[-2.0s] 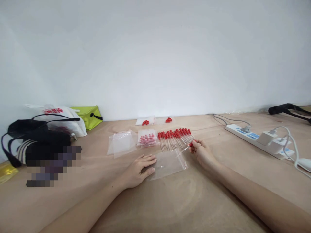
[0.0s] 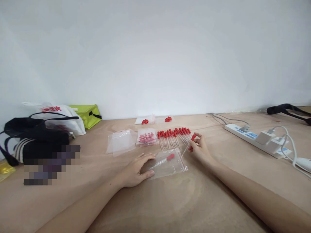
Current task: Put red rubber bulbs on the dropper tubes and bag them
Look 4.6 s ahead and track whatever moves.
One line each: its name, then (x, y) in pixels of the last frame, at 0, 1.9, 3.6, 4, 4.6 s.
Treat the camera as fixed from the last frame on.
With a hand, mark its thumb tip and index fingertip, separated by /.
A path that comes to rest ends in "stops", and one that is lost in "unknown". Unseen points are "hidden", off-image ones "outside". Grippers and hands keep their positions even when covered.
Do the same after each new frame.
dropper with red bulb: (189, 146) (167, 166) stops

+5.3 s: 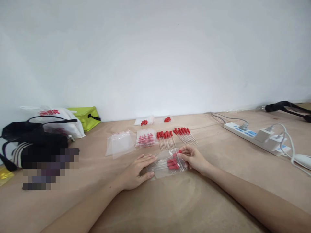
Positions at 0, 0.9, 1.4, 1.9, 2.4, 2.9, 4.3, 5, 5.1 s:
clear zip bag: (167, 164) (165, 164) (166, 164) (166, 164) (167, 163) (166, 163) (152, 171) (127, 140) (127, 140)
dropper with red bulb: (172, 156) (163, 157) (163, 157) (163, 157) hidden hidden hidden hidden hidden
dropper with red bulb: hidden hidden (192, 144) (186, 147) (169, 159) hidden hidden hidden hidden
left hand: (153, 174)/(159, 158) (153, 174)/(159, 163) (153, 174)/(159, 162) (153, 174)/(159, 162) (153, 173)/(159, 160) (153, 173)/(160, 162) (146, 173)/(152, 170) (124, 139)/(126, 138) (125, 141)/(127, 140)
right hand: (177, 153)/(180, 153) (173, 138)/(171, 135) (192, 141)/(197, 134) (185, 144)/(190, 140) (176, 154)/(179, 150) (173, 155)/(172, 158) (171, 166)/(173, 166) (179, 155)/(181, 155) (179, 155)/(181, 155)

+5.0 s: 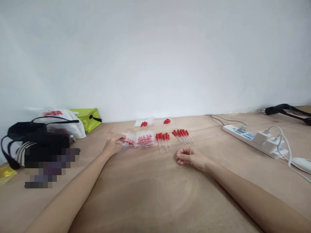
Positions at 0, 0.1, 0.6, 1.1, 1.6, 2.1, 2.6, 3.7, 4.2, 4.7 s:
clear zip bag: hidden hidden hidden hidden (141, 149) (150, 164) (160, 166) (160, 165) (159, 164) (162, 165)
dropper with red bulb: hidden hidden hidden hidden hidden hidden (169, 141) (180, 154) (169, 160) (169, 169)
left hand: (124, 140)/(126, 139) (125, 142)/(127, 141) (113, 141)/(113, 139) unknown
right hand: (177, 156)/(179, 156) (177, 156)/(179, 156) (177, 157)/(179, 158) (177, 157)/(179, 159) (176, 158)/(179, 159) (172, 143)/(174, 145) (167, 132)/(167, 134) (188, 141)/(189, 146) (179, 153)/(178, 153) (179, 164)/(177, 162)

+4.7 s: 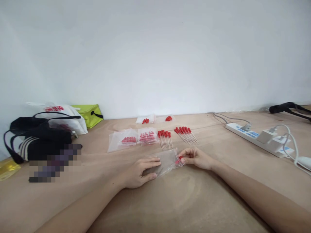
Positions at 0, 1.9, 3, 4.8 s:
dropper with red bulb: hidden hidden (175, 154) (166, 163)
left hand: (156, 175)/(163, 164) (157, 173)/(163, 167) (157, 172)/(163, 156) (158, 173)/(164, 162)

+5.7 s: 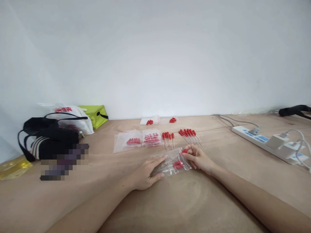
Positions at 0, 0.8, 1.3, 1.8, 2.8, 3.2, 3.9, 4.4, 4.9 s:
dropper with red bulb: (178, 155) (171, 164) stops
dropper with red bulb: hidden (174, 141) (178, 138) (181, 136) (176, 156) (170, 160) stops
dropper with red bulb: hidden hidden hidden (168, 141) (168, 141) (168, 141) (168, 141) (169, 140) (192, 149)

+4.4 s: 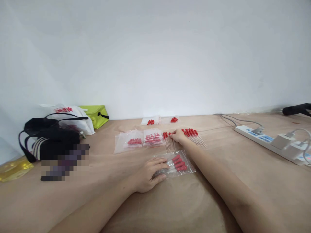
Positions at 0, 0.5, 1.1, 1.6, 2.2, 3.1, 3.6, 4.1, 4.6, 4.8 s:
clear zip bag: (174, 164) (174, 165) (174, 164) (174, 163) (174, 163) (174, 169) (156, 136) (152, 134) stops
clear zip bag: hidden hidden hidden hidden hidden hidden hidden hidden (153, 159) (158, 166)
dropper with red bulb: (170, 140) (194, 149) (191, 152) (185, 157) (175, 160) hidden hidden hidden hidden hidden
left hand: (165, 177)/(170, 170) (163, 176)/(170, 166) (164, 176)/(171, 166) (163, 175)/(170, 164) (164, 176)/(171, 164) (161, 168)/(167, 159) (124, 137)/(113, 137) (123, 135)/(121, 137) (151, 166)/(157, 161) (157, 183)/(164, 169)
right hand: (170, 136)/(170, 136) (200, 134)/(199, 139) (199, 141)/(198, 146) (194, 151)/(193, 150) (182, 160)/(184, 159) (182, 155)/(187, 159) (166, 128)/(169, 132) (159, 135)/(163, 134) (193, 146)/(194, 145) (188, 147)/(187, 146)

